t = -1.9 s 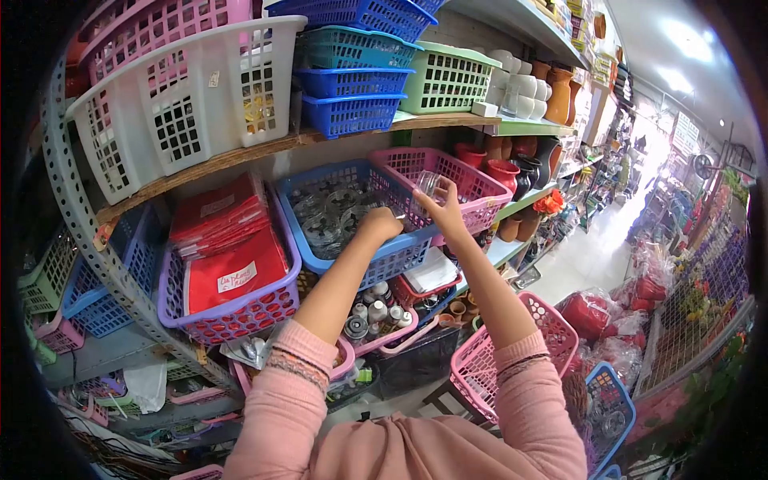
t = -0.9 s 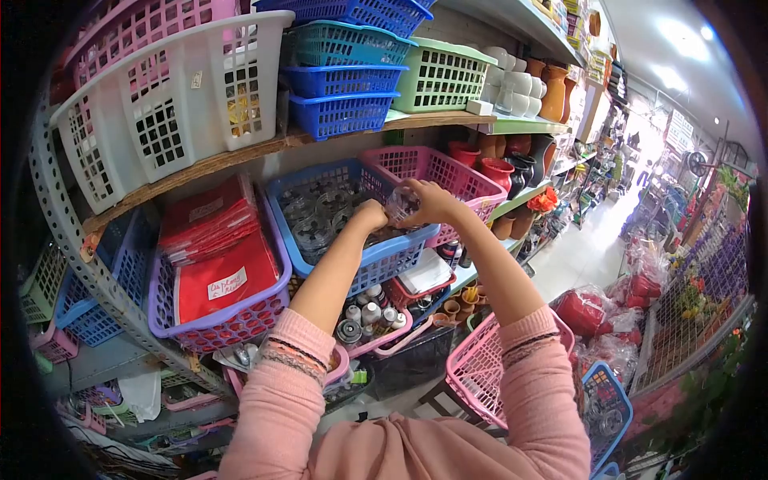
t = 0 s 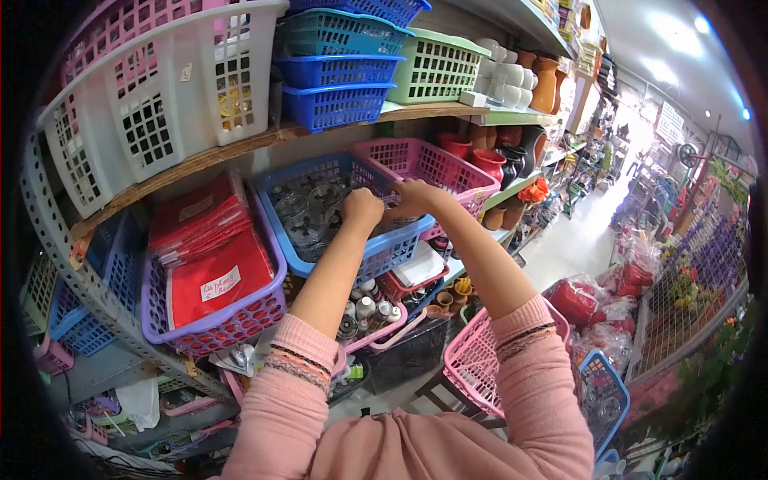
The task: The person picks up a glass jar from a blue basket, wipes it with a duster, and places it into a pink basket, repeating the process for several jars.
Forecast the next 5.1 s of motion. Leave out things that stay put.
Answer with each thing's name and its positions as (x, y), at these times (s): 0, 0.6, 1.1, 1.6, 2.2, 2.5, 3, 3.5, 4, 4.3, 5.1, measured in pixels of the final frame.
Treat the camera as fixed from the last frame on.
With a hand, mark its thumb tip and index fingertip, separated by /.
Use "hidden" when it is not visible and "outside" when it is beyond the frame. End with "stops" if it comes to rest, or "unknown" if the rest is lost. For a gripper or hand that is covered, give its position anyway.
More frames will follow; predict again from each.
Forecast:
brown and purple duster: (579, 403) (579, 403) (579, 403) (579, 403) (579, 403) (579, 403) (573, 420) (607, 405) (630, 435) (629, 429) (620, 436)
clear glass jar: hidden hidden hidden hidden hidden hidden hidden hidden (564, 422) (545, 425) (573, 425)
left hand: (374, 202)/(367, 200) (391, 204)/(377, 201) (383, 205)/(374, 205) (380, 209)/(376, 206) (425, 185)/(422, 182) (561, 305)/(561, 301) (578, 423)/(568, 424) (562, 439)/(577, 412) (555, 434)/(573, 408) (535, 430)/(555, 408) (563, 440)/(580, 413)
right hand: (388, 225)/(396, 193) (412, 224)/(416, 218) (392, 224)/(396, 207) (393, 229)/(393, 215) (513, 272)/(518, 268) (606, 357)/(604, 358) (582, 461)/(592, 458) (596, 467)/(603, 463) outside (597, 479)/(598, 479) outside

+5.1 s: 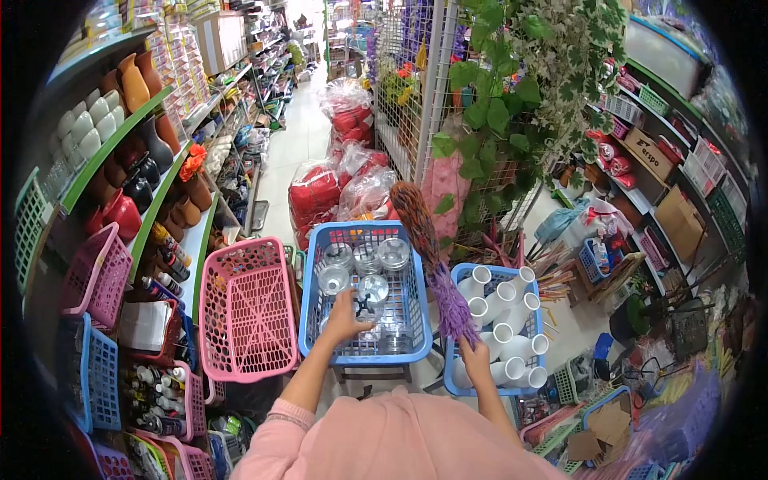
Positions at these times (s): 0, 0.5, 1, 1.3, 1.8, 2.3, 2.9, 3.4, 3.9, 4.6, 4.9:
brown and purple duster: (433, 264) (382, 311) (382, 316) (387, 308) (385, 314) (394, 293) (392, 298) (386, 311) (382, 313) (373, 303) (366, 315)
clear glass jar: (362, 308) (306, 282) (311, 278) (313, 278) (303, 273) (329, 283) (325, 280) (300, 275) (304, 280) (317, 290) (324, 286)
left hand: (370, 328)/(355, 294) (289, 284)/(313, 272) (292, 276)/(317, 267) (290, 276)/(317, 267) (286, 275)/(307, 263) (325, 287)/(318, 267) (305, 282)/(321, 264) (280, 277)/(298, 259) (293, 279)/(301, 267) (290, 288)/(336, 274) (290, 285)/(323, 270)
right hand: (458, 339)/(458, 342) (442, 354)/(443, 348) (445, 355)/(454, 350) (445, 352)/(454, 347) (448, 353)/(459, 349) (451, 346)/(460, 344) (445, 347)/(451, 344) (444, 359)/(450, 354) (440, 357)/(448, 351) (434, 350)/(440, 344) (434, 350)/(442, 342)

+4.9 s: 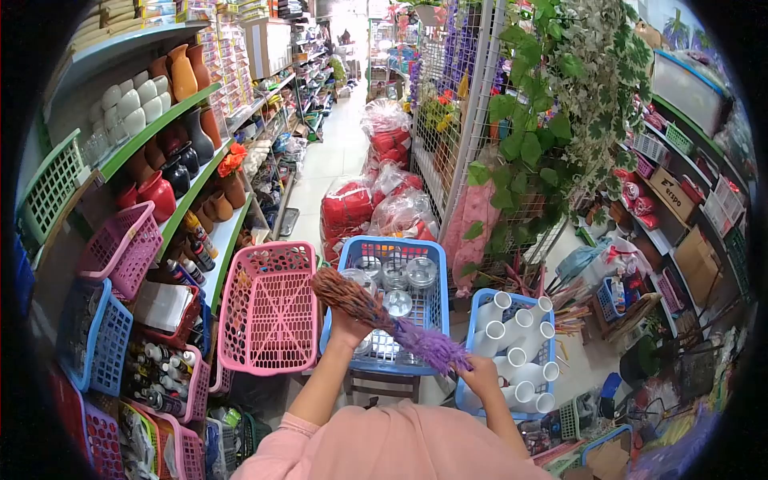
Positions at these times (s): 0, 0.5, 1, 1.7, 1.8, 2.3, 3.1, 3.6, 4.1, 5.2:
brown and purple duster: (392, 323) (386, 274) (379, 282) (366, 285) (366, 285) (366, 285) (366, 285) (366, 285) (366, 285) (462, 292)
clear glass jar: (355, 292) (348, 311) (262, 337) (133, 385) (124, 385) (62, 340) (79, 350) hidden hidden hidden
left hand: (322, 287)/(356, 276) (333, 307)/(352, 305) (247, 341)/(260, 333) (140, 396)/(144, 381) (130, 399)/(133, 386) (85, 390)/(72, 383) (93, 386)/(73, 378) (94, 387)/(74, 377) (211, 351)/(206, 337) (429, 345)/(400, 331)
right hand: (451, 365)/(459, 359) (427, 323)/(435, 319) (402, 317)/(426, 294) (148, 413)/(126, 369) (143, 412)/(118, 371) (67, 357)/(60, 320) (81, 364)/(82, 357) (79, 362)/(77, 346) (217, 364)/(205, 345) (486, 373)/(492, 360)

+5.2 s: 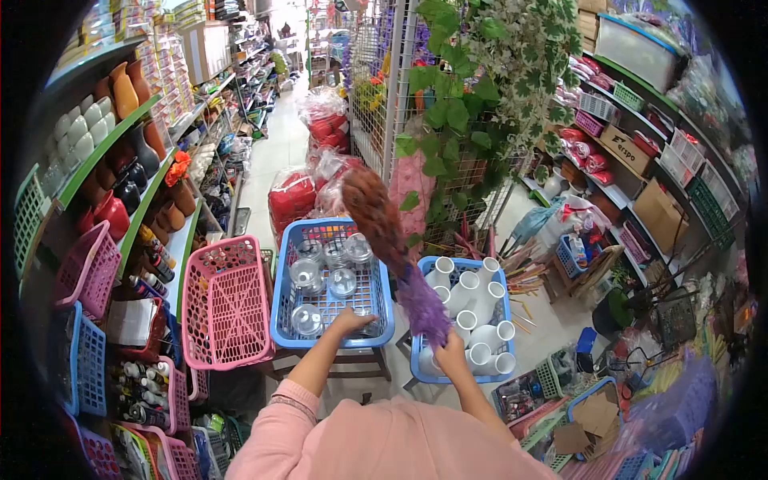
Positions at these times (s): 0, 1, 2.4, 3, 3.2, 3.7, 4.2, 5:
brown and purple duster: (400, 262) (379, 318) (392, 319) (396, 315) (388, 328) (391, 321) (375, 320) (360, 341)
clear glass jar: (366, 322) (299, 306) (300, 296) (326, 320) (322, 321) (324, 324) (294, 318) (287, 328)
left hand: (376, 319)/(349, 309) (287, 291)/(309, 275) (296, 298)/(295, 280) (342, 319)/(333, 297) (343, 322)/(332, 297) (333, 327)/(317, 294) (272, 311)/(292, 290) (275, 309)/(291, 294)
right hand: (432, 339)/(437, 324) (437, 365)/(445, 358) (447, 360)/(459, 357) (450, 357)/(458, 352) (454, 359)/(462, 353) (449, 358)/(454, 353) (427, 363)/(433, 361) (424, 369)/(430, 364)

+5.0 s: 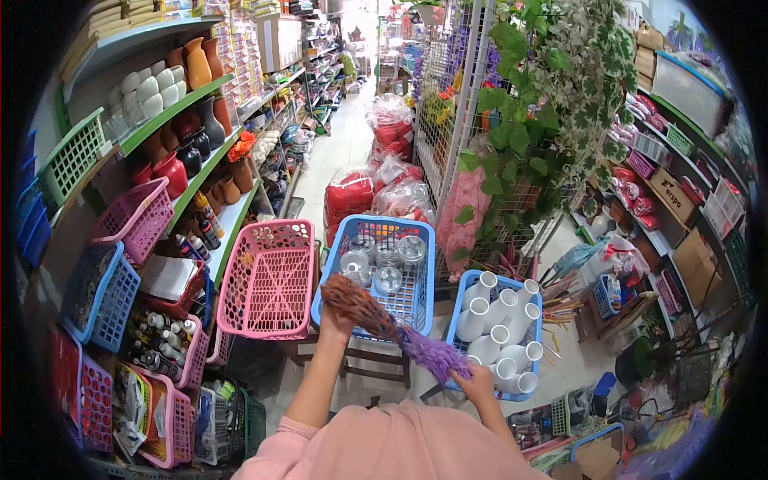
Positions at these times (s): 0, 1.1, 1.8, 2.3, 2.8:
brown and purple duster: (398, 332) (381, 328) (365, 275) (328, 281) (294, 295)
clear glass jar: (340, 300) (340, 293) (308, 307) (251, 324) (167, 332)
left hand: (325, 287)/(343, 276) (309, 295)/(349, 287) (285, 310)/(323, 305) (235, 333)/(253, 317) (180, 351)/(151, 320)
right hand: (451, 372)/(458, 368) (440, 363)/(449, 357) (413, 313)/(425, 309) (353, 306)/(363, 288) (178, 337)/(175, 323)

